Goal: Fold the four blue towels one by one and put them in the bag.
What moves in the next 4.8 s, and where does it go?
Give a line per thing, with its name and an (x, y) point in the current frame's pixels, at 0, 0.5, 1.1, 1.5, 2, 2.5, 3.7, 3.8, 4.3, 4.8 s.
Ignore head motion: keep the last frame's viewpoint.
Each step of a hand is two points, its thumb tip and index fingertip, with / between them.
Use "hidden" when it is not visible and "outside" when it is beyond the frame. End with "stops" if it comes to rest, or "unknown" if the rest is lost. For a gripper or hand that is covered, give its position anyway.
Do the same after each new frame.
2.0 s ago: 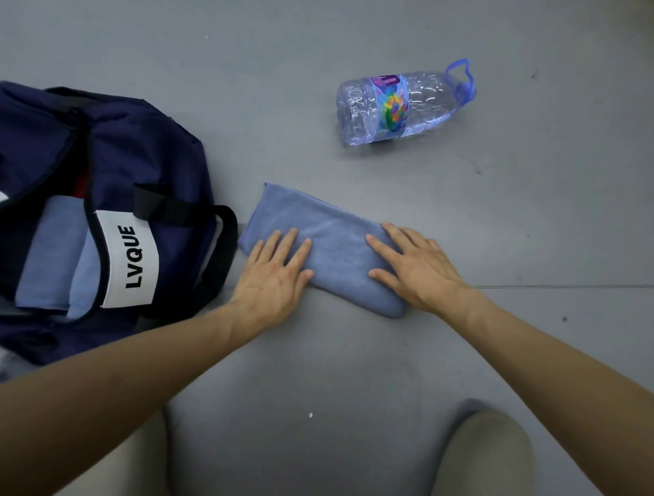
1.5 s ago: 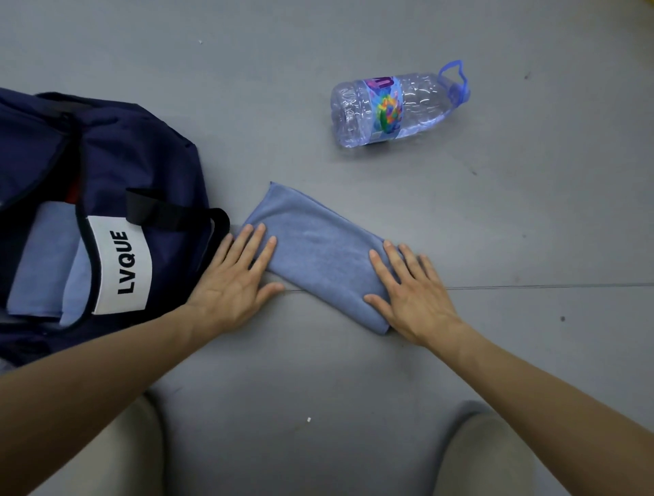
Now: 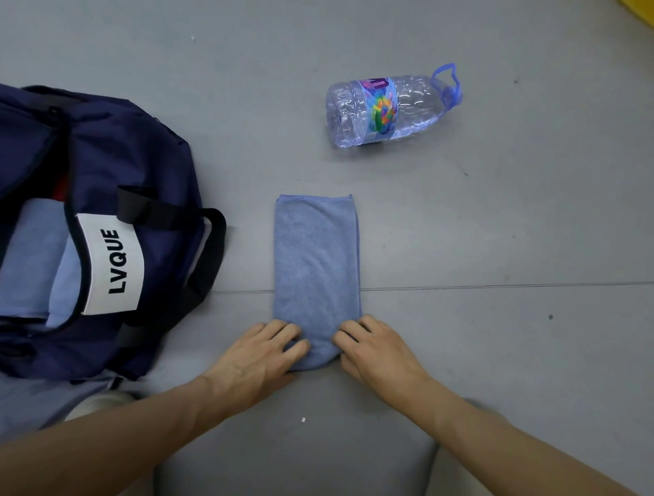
blue towel: (318, 278) (318, 276) (319, 267) (319, 263) (320, 260) (309, 279) (305, 281) (304, 280) (301, 270) (110, 223)
left hand: (292, 380)/(296, 353) (288, 348)/(291, 342) (290, 299)/(296, 280) (287, 293)/(294, 280) (291, 303)/(298, 292) (289, 296)/(295, 282) (287, 263)/(274, 249) (287, 262)/(270, 245) (299, 289)/(298, 242) (166, 269)/(136, 173)
right hand: (347, 350)/(346, 348) (339, 378)/(344, 348) (343, 298)/(350, 308) (338, 342)/(334, 303) (343, 297)/(338, 292) (337, 304)/(328, 276) (331, 307)/(315, 274) (329, 315)/(312, 279) (315, 309)/(307, 262) (177, 295)/(143, 204)

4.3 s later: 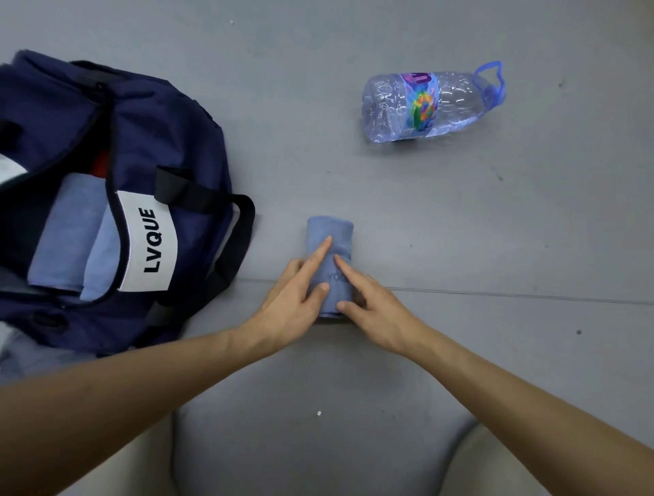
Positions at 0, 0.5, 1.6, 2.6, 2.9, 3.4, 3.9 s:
blue towel: (330, 264) (164, 201) (71, 175) (50, 179) stops
navy duffel bag: (110, 208) (110, 208) (123, 220) (135, 213) (134, 213) (173, 174) (231, 136)
left hand: (325, 282)/(327, 235) (207, 252)/(187, 153) (110, 197)/(97, 145) outside outside outside (106, 86)/(124, 76)
right hand: (338, 304)/(334, 256) (218, 279)/(191, 185) (109, 242)/(102, 159) (128, 255)/(82, 188) (145, 223)/(104, 139) (242, 97)/outside (247, 100)/(210, 22)

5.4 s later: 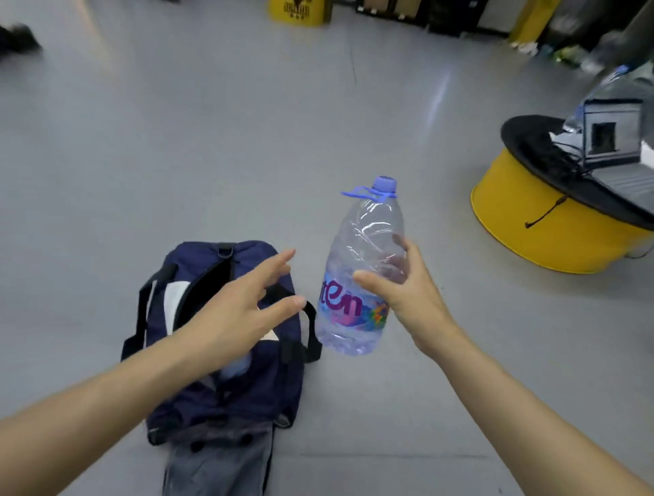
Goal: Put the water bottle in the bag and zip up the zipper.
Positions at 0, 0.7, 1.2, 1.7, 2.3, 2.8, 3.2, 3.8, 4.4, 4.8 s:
clear plastic water bottle with blue cap: (361, 271) hidden hidden (231, 451) (248, 467) (208, 428) (193, 418) (196, 406) (202, 390) (197, 391)
navy duffel bag: (223, 337) (223, 337) (223, 337) (223, 337) (224, 322) (223, 313) (216, 308) (214, 307) (217, 298) (213, 304)

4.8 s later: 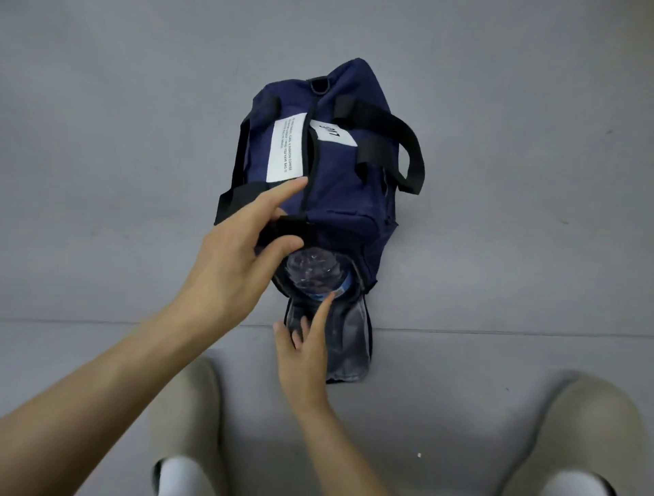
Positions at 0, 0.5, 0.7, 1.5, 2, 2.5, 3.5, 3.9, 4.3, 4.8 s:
clear plastic water bottle with blue cap: (318, 273) (313, 253) (316, 253) (326, 254) (326, 254) hidden hidden hidden hidden hidden
navy duffel bag: (319, 172) (312, 160) (317, 159) (315, 144) (315, 163) (328, 339) (336, 362) (336, 345) stops
left hand: (294, 237)/(302, 180) (288, 231)/(299, 173) (291, 231)/(303, 170) (309, 237)/(314, 174) (293, 257)/(314, 234) outside/(349, 477) (277, 219)/(308, 210) (302, 251)/(329, 239) (305, 252)/(329, 232) (321, 232)/(340, 191)
right hand: (277, 321)/(332, 287) (291, 302)/(330, 261) (291, 321)/(301, 263) (351, 230)/(378, 198) (348, 223)/(346, 258) (391, 473)/(384, 471) (375, 206)/(371, 216) (363, 226)/(353, 220) (368, 229)/(358, 218) (363, 219)/(359, 215)

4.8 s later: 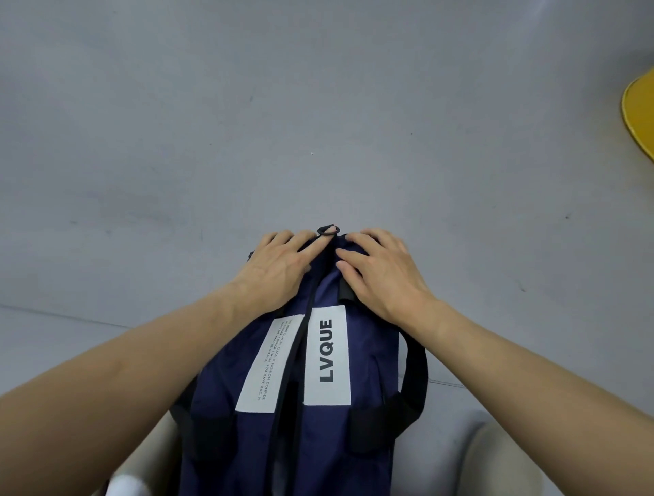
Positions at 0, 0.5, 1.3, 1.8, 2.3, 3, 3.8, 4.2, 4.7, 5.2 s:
navy duffel bag: (296, 374) (295, 363) (298, 364) (295, 361) (303, 359) (301, 363) (302, 358) (304, 353) (298, 357) (300, 358)
left hand: (304, 263)/(328, 228) (291, 231)/(317, 212) (290, 226)/(318, 220) (279, 228)/(307, 214) (224, 357)/(261, 308) (286, 276)/(307, 271) (305, 351)/(279, 365) (282, 355)/(280, 360) outside outside
right hand: (346, 258)/(342, 253) (325, 265)/(330, 238) (334, 244)/(330, 243) (328, 287)/(318, 282) (318, 320)/(316, 323) (322, 315)/(313, 309) (311, 396)/(303, 382) (297, 481)/(290, 472) outside outside

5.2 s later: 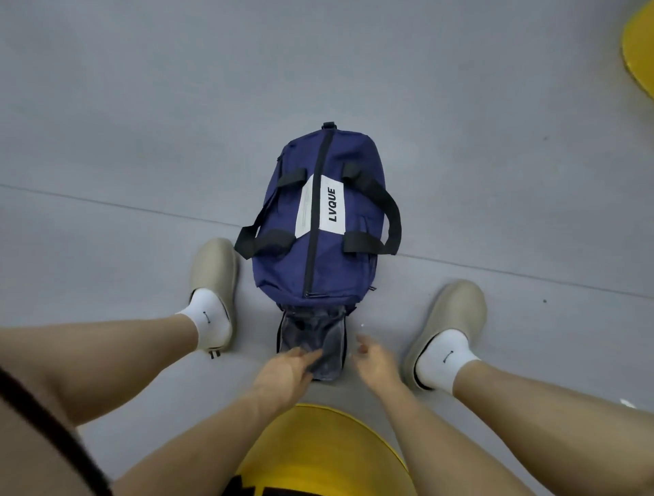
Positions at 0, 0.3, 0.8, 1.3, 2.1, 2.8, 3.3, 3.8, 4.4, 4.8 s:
left hand: (310, 368)/(321, 344) (311, 362)/(320, 320) (306, 387)/(320, 364) (292, 356)/(312, 322) (299, 332)/(324, 315) (327, 349)/(317, 317) (314, 326)/(336, 295) (336, 323)/(347, 296) (341, 297)/(338, 292) (330, 296)/(327, 291)
right hand: (350, 356)/(356, 342) (335, 345)/(345, 317) (340, 327)/(337, 315) (352, 315)/(356, 302) (348, 305)/(347, 311) (340, 309)/(340, 307) (349, 308)/(345, 309) (357, 302)/(351, 305) (363, 310)/(359, 291) (339, 300)/(338, 293)

